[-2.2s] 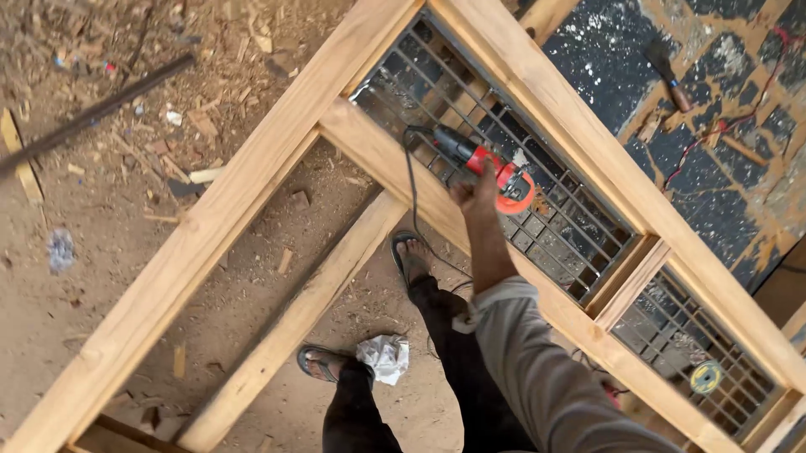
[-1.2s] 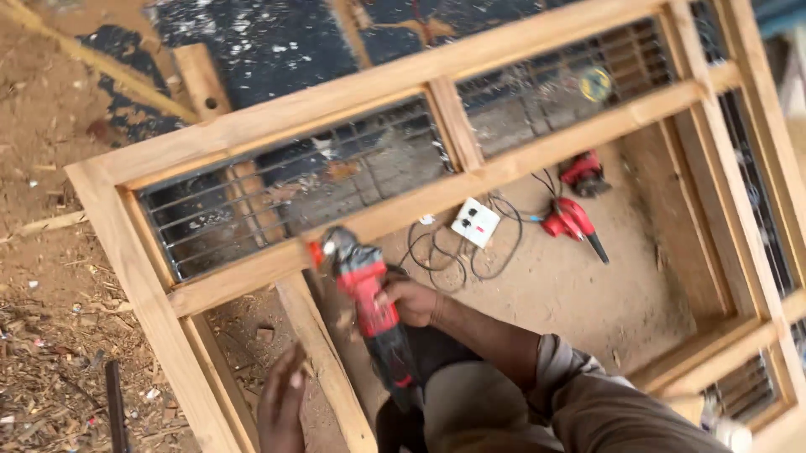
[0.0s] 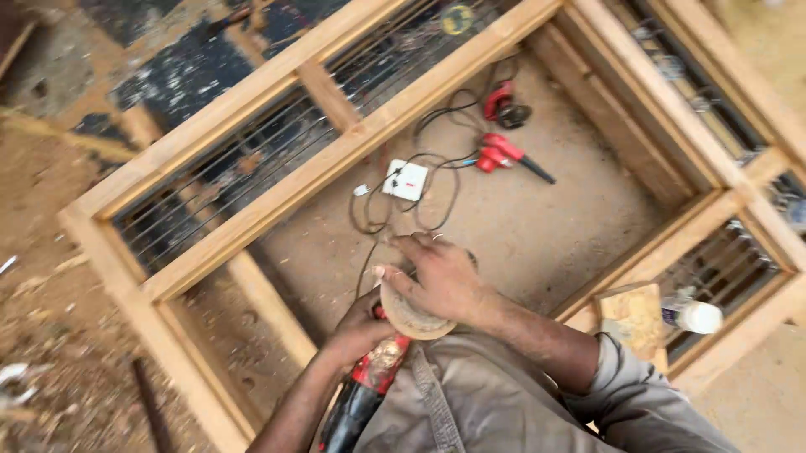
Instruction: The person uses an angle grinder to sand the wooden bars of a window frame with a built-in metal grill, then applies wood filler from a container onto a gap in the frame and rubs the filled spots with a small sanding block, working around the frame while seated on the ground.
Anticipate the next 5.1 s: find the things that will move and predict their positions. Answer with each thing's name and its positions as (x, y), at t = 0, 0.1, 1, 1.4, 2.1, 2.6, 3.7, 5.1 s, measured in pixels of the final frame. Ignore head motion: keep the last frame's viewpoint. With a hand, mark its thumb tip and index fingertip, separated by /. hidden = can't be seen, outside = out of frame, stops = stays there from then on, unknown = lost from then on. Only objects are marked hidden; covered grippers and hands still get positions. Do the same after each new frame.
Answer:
red and black angle grinder: (375, 367) (405, 350) (557, 276) (542, 252) (472, 175) (468, 160) (458, 94) (402, 56)
worn brown sanding disc: (418, 306) (454, 289) (659, 235) (641, 162) (522, 78) (511, 71) outside (435, 33)
silver grinder lock nut: hidden hidden hidden hidden (521, 92) (511, 77) outside hidden
left hand: (406, 329)/(408, 300) (439, 316)/(441, 291) (604, 250)/(598, 233) (579, 213)/(568, 193) (503, 129)/(493, 106) (499, 112)/(488, 88) (483, 44)/(473, 22) (396, 37)/(386, 36)
right hand: (381, 274)/(393, 240) (427, 246)/(434, 228) (594, 203)/(566, 175) (550, 160)/(530, 113) (549, 74)/(456, 34) (518, 39)/outside outside (450, 28)/(446, 20)

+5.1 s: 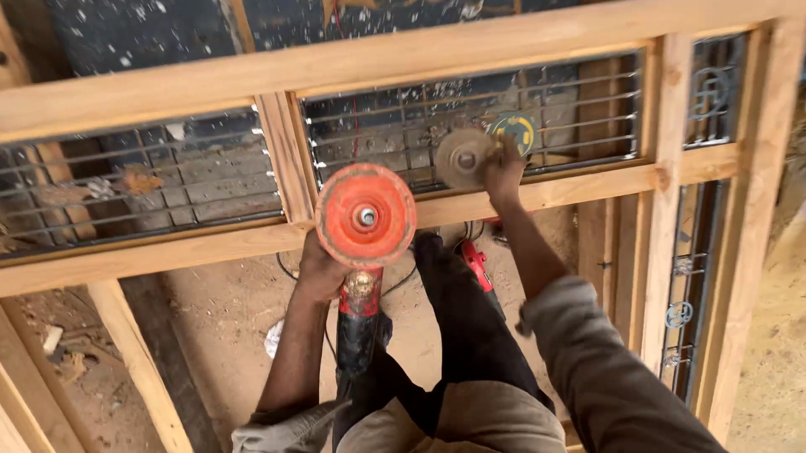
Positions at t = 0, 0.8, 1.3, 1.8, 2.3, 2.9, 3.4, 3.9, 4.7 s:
red and black angle grinder: (361, 293) (387, 247) (379, 255) (371, 325) outside outside outside outside outside
worn brown sanding disc: (465, 160) (436, 146) stops
grey sanding disc with green and yellow back: (514, 132) (511, 148) (512, 141) (423, 235) (366, 427) outside outside outside outside
left hand: (370, 258)/(364, 224) (401, 217)/(396, 192) (394, 225)/(389, 204) (392, 278)/(394, 251) outside/(362, 421) outside outside outside outside
right hand: (490, 157)/(492, 142) (511, 146)/(531, 130) (512, 144)/(530, 123) (472, 256)/(491, 267) outside outside outside outside outside

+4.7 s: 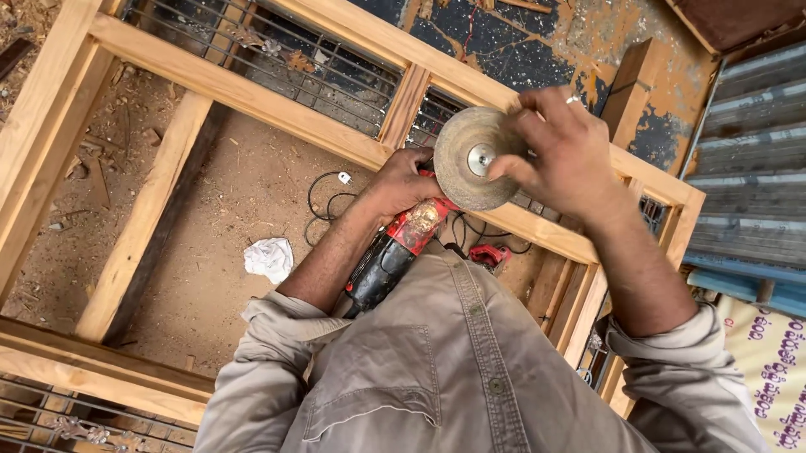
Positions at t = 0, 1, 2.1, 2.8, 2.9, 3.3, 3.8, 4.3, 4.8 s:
red and black angle grinder: (411, 232) (423, 237) (402, 247) (417, 218) (426, 204) (444, 186) (403, 123) outside outside
grey sanding disc with green and yellow back: (477, 159) (485, 172) (450, 164) (433, 125) (435, 114) (441, 90) (380, 21) outside outside
silver grinder lock nut: (481, 160) hidden (452, 165) (434, 125) (436, 114) (442, 89) (381, 20) outside outside
left hand: (454, 194)/(456, 167) (466, 207)/(458, 167) (431, 203)/(428, 181) (432, 164)/(423, 146) (440, 156)/(427, 138) (447, 131)/(425, 115) (396, 66)/(367, 56) outside outside
right hand: (480, 175)/(509, 129) (472, 170)/(488, 121) (460, 128)/(459, 120) (422, 112)/(413, 108) (445, 89)/(436, 88) (421, 68)/(413, 73) outside outside/(221, 5) outside

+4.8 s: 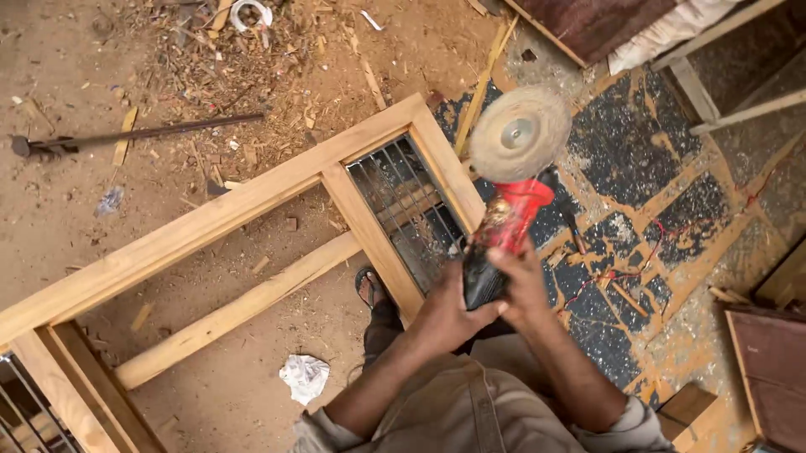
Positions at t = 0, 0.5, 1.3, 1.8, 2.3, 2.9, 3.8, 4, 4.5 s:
red and black angle grinder: (502, 229) (523, 215) (704, 61) (680, 66) (712, 54) (627, 32) outside outside (438, 25)
grey sanding disc with green and yellow back: (519, 132) (545, 134) outside outside outside outside outside outside (422, 53)
silver grinder lock nut: (518, 132) (544, 134) outside outside outside hidden hidden hidden hidden
left hand: (501, 310)/(465, 261) (508, 289)/(486, 245) (708, 126)/(673, 112) (720, 126)/(676, 119) (735, 105)/(694, 91) (671, 78)/(634, 75) outside/(551, 12) outside outside/(473, 1)
right hand: (488, 250)/(491, 224) (523, 207)/(513, 210) (713, 43)/(681, 42) (677, 52)/(654, 67) (709, 36)/(691, 45) (622, 30)/(611, 40) outside outside (445, 32)/(443, 36)

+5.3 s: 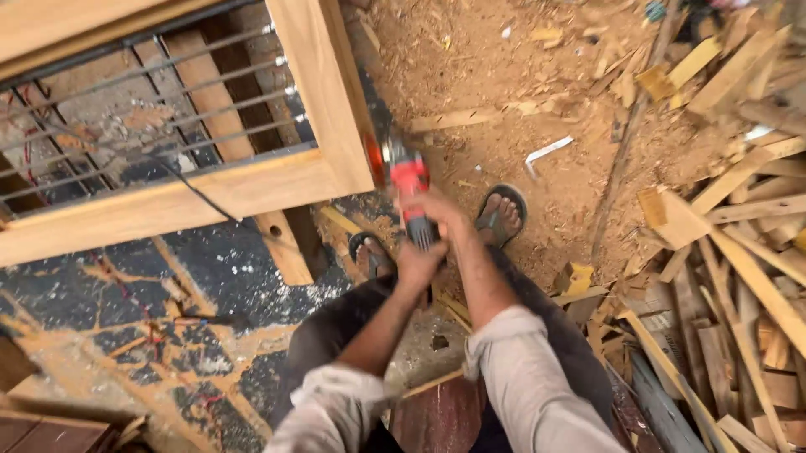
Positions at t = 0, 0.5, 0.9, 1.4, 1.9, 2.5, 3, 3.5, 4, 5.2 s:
red and black angle grinder: (411, 189) (408, 180) (412, 195) (416, 212) (416, 209) (404, 177) (388, 44) (372, 14) outside outside
grey sanding disc with green and yellow back: (370, 159) (368, 151) (374, 164) (375, 180) (379, 181) (358, 142) outside outside outside outside
left hand: (445, 239)/(431, 237) (441, 233)/(435, 237) (443, 242)/(435, 243) (447, 270)/(431, 266) (443, 257)/(432, 257) (442, 234)/(429, 234) (422, 116)/(410, 126) (406, 60)/(394, 69) (409, 51)/(396, 58) (414, 57)/(397, 73)
right hand: (399, 200)/(399, 189) (397, 194)/(399, 188) (399, 204)/(399, 199) (402, 231)/(403, 218) (403, 221)/(404, 212) (389, 190)/(396, 184) (368, 61)/(378, 68) (354, 30)/(359, 27) (350, 20)/(359, 14) (357, 17)/(365, 23)

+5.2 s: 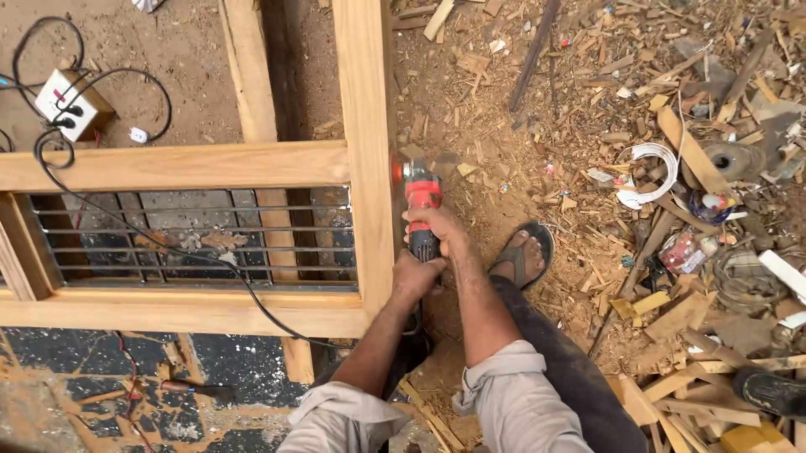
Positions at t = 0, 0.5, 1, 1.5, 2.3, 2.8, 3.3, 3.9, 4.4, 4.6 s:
red and black angle grinder: (423, 205) (419, 217) (455, 186) outside outside outside outside outside outside outside
grey sanding disc with green and yellow back: (393, 170) (388, 185) (389, 85) hidden outside outside outside outside outside outside
left hand: (444, 264)/(428, 263) (444, 274)/(426, 275) (508, 334)/(426, 289) outside outside outside outside outside outside outside
right hand: (406, 217)/(410, 216) (404, 225)/(407, 228) (421, 199)/(427, 188) outside outside outside outside outside outside outside

